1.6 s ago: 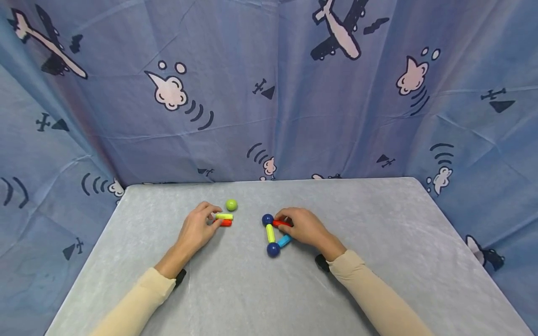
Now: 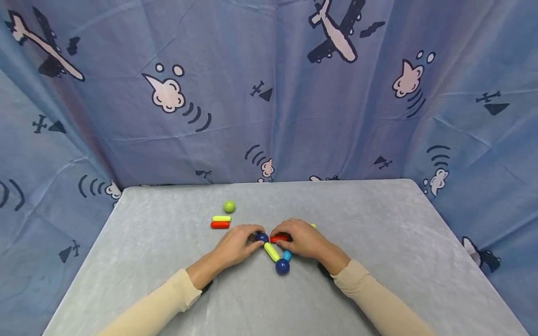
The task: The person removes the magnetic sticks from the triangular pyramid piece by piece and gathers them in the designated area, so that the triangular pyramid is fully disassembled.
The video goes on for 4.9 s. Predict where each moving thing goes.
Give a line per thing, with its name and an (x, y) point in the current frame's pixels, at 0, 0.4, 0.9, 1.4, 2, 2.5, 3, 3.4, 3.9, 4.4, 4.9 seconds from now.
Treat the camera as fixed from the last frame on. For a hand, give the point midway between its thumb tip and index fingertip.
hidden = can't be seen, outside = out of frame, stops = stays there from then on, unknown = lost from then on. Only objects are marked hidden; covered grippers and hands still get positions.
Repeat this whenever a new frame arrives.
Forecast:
dark blue magnetic ball: (262, 239) (256, 245) (247, 255) (247, 254) (246, 252) (246, 250) (246, 250) (246, 251) (244, 248) (216, 214) (210, 208)
dark blue magnetic ball: (282, 267) (285, 265) (281, 260) (281, 251) (279, 249) (276, 247) (278, 248) (279, 249) stops
light blue magnetic stick: (288, 255) (292, 253) (295, 252) (297, 248) (301, 246) (304, 244) (303, 245) (304, 245) (292, 248) stops
red magnetic stick: (280, 239) (285, 237) (293, 236) (299, 234) (299, 233) (299, 233) (299, 233) (299, 234) (295, 228) stops
yellow-green magnetic stick: (314, 226) hidden hidden hidden (328, 250) stops
left hand: (274, 238) (269, 245) (259, 255) (259, 254) (258, 253) (258, 249) (258, 250) (258, 249) (256, 247) (227, 213) (223, 206)
right hand: (283, 240) (291, 236) (309, 238) (319, 245) (272, 251) (269, 251) (267, 251) (269, 254) (285, 251) stops

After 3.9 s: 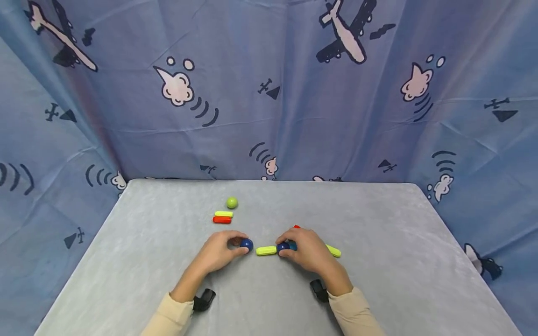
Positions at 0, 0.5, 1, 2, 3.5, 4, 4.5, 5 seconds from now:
dark blue magnetic ball: (246, 245) (220, 210) (214, 204) (220, 203) stops
left hand: (258, 244) (231, 209) (226, 202) (231, 201) (273, 245) (279, 250) stops

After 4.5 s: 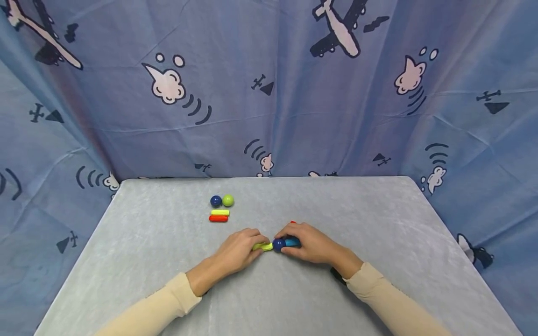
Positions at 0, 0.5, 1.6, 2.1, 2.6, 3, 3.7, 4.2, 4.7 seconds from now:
yellow-green magnetic stick: (263, 246) (262, 247) (258, 248) (251, 246) (220, 229) (215, 229) (216, 227) stops
left hand: (276, 247) (275, 248) (267, 248) (259, 246) (229, 231) (222, 230) (220, 227) stops

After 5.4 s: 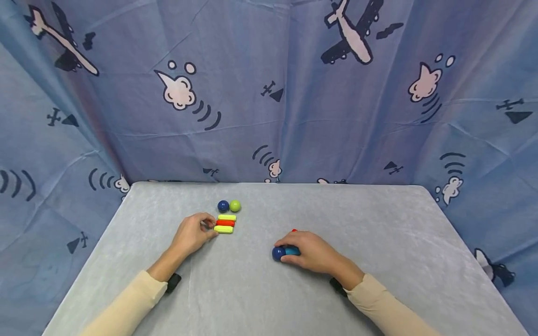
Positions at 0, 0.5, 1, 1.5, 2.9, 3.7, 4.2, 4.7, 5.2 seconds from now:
dark blue magnetic ball: (278, 254) (270, 253) (268, 251) (263, 248) (263, 247) (259, 245) (243, 235) (225, 225) (208, 212)
light blue magnetic stick: (293, 251) (286, 250) (284, 250) stops
red magnetic stick: (294, 231) (286, 230) (287, 231) (280, 228) (285, 232) stops
left hand: (227, 228) (258, 244) (279, 251) (275, 248) (275, 247) (270, 245) (255, 236) (235, 224) (220, 211)
right hand: (286, 253) (285, 251) (289, 252) (282, 248) (298, 244) (303, 246) stops

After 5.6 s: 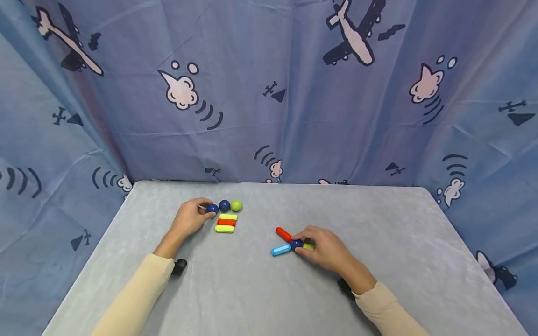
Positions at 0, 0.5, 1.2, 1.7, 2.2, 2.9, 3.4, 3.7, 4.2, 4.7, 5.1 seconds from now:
left hand: (224, 208) (223, 207) (223, 206) (223, 206) (223, 206) (222, 207) (222, 204) (250, 212) (290, 246) (294, 251) (294, 253)

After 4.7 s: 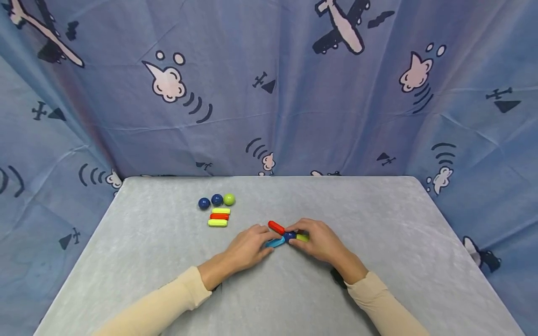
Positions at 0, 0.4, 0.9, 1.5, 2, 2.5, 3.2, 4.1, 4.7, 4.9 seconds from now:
light blue magnetic stick: (276, 243) (275, 243) (274, 243) (273, 244) (262, 245) (228, 229) (215, 229) stops
left hand: (287, 243) (287, 245) (286, 245) (284, 245) (271, 244) (237, 231) (223, 229) stops

